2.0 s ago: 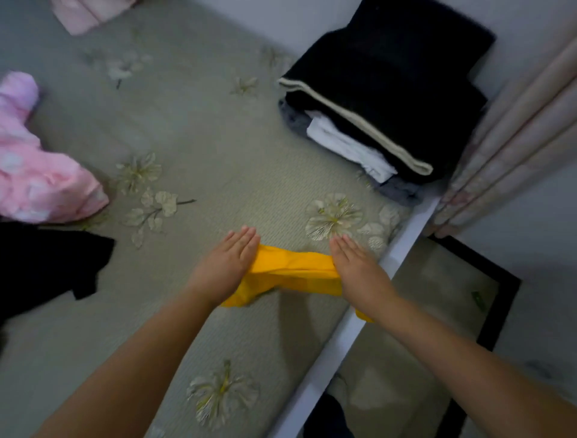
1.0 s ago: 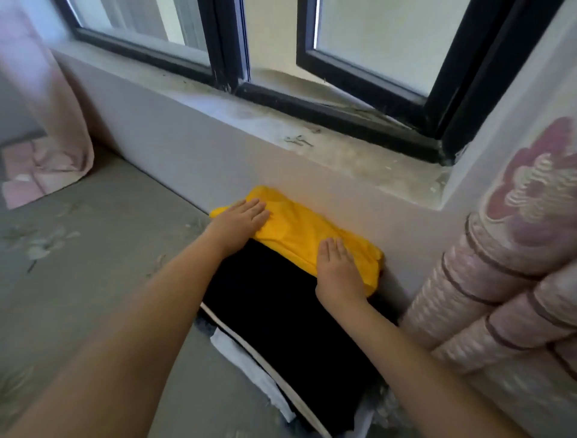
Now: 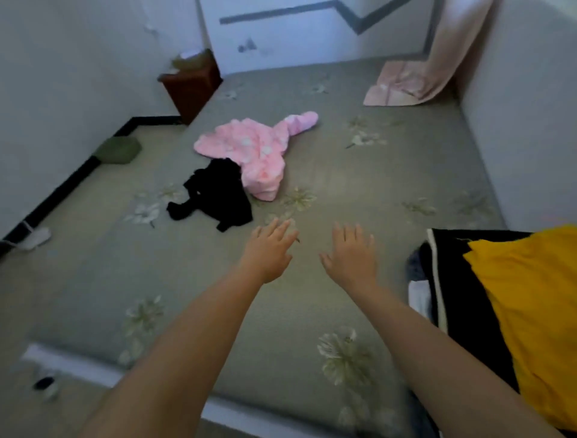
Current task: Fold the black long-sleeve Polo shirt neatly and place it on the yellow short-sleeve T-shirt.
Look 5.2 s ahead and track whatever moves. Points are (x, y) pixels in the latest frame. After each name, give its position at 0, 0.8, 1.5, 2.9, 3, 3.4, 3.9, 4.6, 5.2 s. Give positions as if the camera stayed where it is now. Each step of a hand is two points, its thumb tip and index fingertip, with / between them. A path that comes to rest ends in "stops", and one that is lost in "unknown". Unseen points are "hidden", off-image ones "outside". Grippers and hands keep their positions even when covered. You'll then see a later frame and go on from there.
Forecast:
black long-sleeve polo shirt: (218, 192) (218, 192) (218, 192) (198, 263) (191, 269) (189, 273) (201, 267) (212, 273) (212, 276)
left hand: (292, 251)/(297, 223) (72, 247)/(69, 233) (169, 252)/(171, 247) (138, 303)/(148, 294) (130, 313)/(137, 308) (125, 308)/(130, 301) (146, 259)/(149, 257) (169, 264)/(177, 253) (201, 261)/(210, 254)
right hand: (322, 251)/(337, 219) (125, 237)/(148, 224) (218, 221)/(227, 212) (204, 309)/(205, 305) (195, 331)/(198, 328) (202, 307)/(202, 305) (238, 275)/(234, 270) (237, 293)/(256, 292) (251, 313)/(258, 318)

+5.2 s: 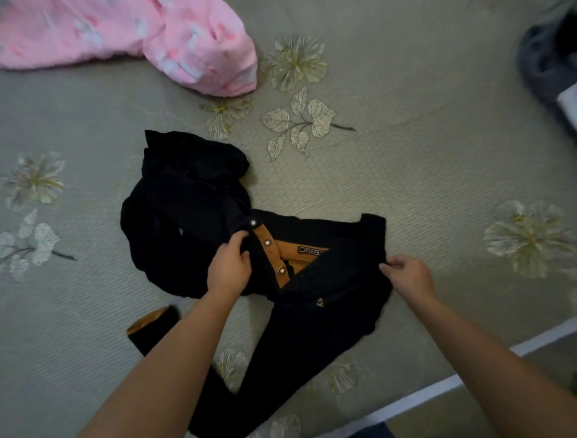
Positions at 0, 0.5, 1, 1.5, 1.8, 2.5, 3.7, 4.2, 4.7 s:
black long-sleeve polo shirt: (248, 253) (280, 217) hidden hidden outside (207, 307) (209, 265) (211, 257) (199, 288)
left hand: (244, 247)/(243, 227) (173, 185)/(163, 201) unknown
right hand: (379, 265)/(386, 263) (398, 128)/(396, 129) unknown

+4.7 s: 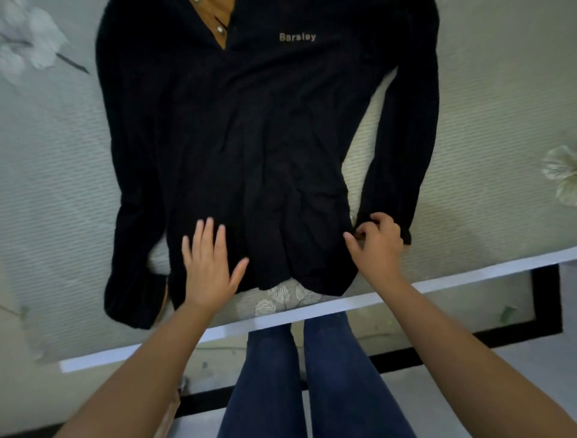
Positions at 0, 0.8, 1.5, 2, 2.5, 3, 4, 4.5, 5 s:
black long-sleeve polo shirt: (257, 135) (260, 157) (229, 150) (287, 142) (291, 118) (282, 138) (261, 120) (266, 133) (289, 132)
left hand: (250, 248)/(218, 235) (191, 279)/(187, 272) outside (202, 63)/(189, 43) (168, 108)/(157, 117) (159, 74)/(163, 71) (170, 112)/(167, 102) (159, 134)/(156, 134) (240, 119)/(237, 79)
right hand: (348, 236)/(361, 233) (390, 273)/(404, 258) (247, 220)/(243, 196) (373, 118)/(377, 109) (375, 55)/(367, 78) (350, 132)/(351, 92) (375, 45)/(385, 13) (390, 69)/(410, 37) (422, 79)/(439, 60)

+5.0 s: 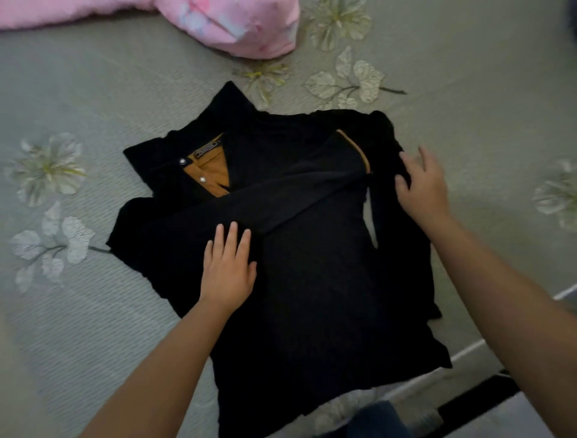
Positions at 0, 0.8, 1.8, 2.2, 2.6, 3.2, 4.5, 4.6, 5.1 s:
black long-sleeve polo shirt: (298, 253) (308, 257) (255, 259) (261, 251) (269, 255) (281, 238) (287, 238) (283, 246) (275, 268)
left hand: (252, 256)/(241, 223) (264, 250)/(240, 221) (157, 215)/(156, 208) (182, 246)/(164, 239) (145, 266)/(119, 255) (321, 135)/(303, 129) (291, 316)/(271, 306) (279, 345)/(259, 341) (257, 431)/(246, 410)
right hand: (398, 176)/(406, 155) (480, 98)/(470, 89) (228, 207)/(222, 185) (277, 259)/(260, 255) (351, 171)/(342, 157) (368, 182)/(363, 178) (383, 201)/(388, 182) (385, 247)/(397, 224) (440, 323)/(440, 291)

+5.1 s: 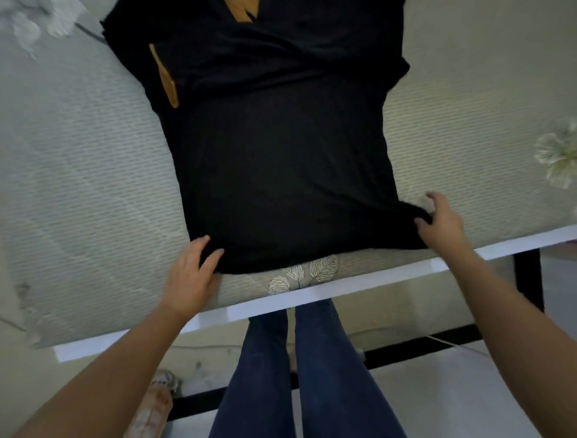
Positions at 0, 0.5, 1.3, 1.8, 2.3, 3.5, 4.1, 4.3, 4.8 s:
black long-sleeve polo shirt: (279, 117) (272, 78) (277, 72) (289, 98) (293, 136) (283, 81) (368, 93) (375, 100) (325, 79)
left hand: (214, 273)/(208, 253) (164, 178)/(149, 149) (241, 148)/(233, 108) (222, 243)/(230, 231) (180, 164)/(181, 155) (241, 147)/(213, 134) (373, 77)/(408, 53) (373, 74)/(382, 64) (333, 12)/(332, 14)
right hand: (417, 220)/(426, 194) (397, 119)/(413, 105) (384, 132)/(363, 126) (391, 226)/(367, 221) (387, 141)/(386, 128) (375, 120)/(395, 102) (377, 144)/(394, 145) (384, 143)/(392, 146) (354, 105)/(365, 88)

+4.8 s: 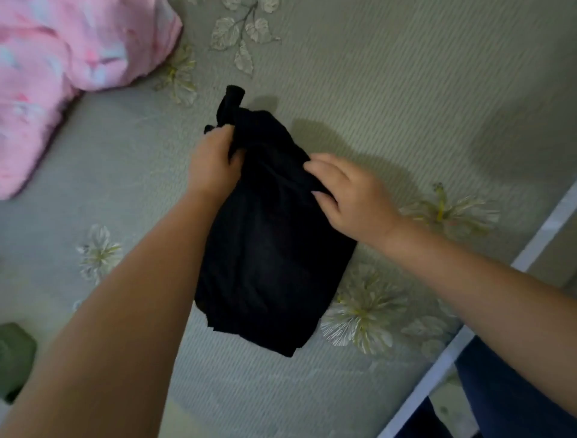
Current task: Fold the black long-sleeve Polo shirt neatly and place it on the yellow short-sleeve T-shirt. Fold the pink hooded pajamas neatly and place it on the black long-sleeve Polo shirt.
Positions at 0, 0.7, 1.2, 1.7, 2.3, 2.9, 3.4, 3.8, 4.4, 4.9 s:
black long-sleeve polo shirt: (270, 235) (214, 297) (244, 300) outside hidden hidden hidden hidden hidden hidden
left hand: (234, 144)/(235, 141) (202, 332)/(198, 292) (252, 326)/(246, 291) (437, 242)/(455, 165) unknown
right hand: (315, 189)/(308, 167) (259, 359)/(247, 310) (308, 330)/(280, 294) outside unknown

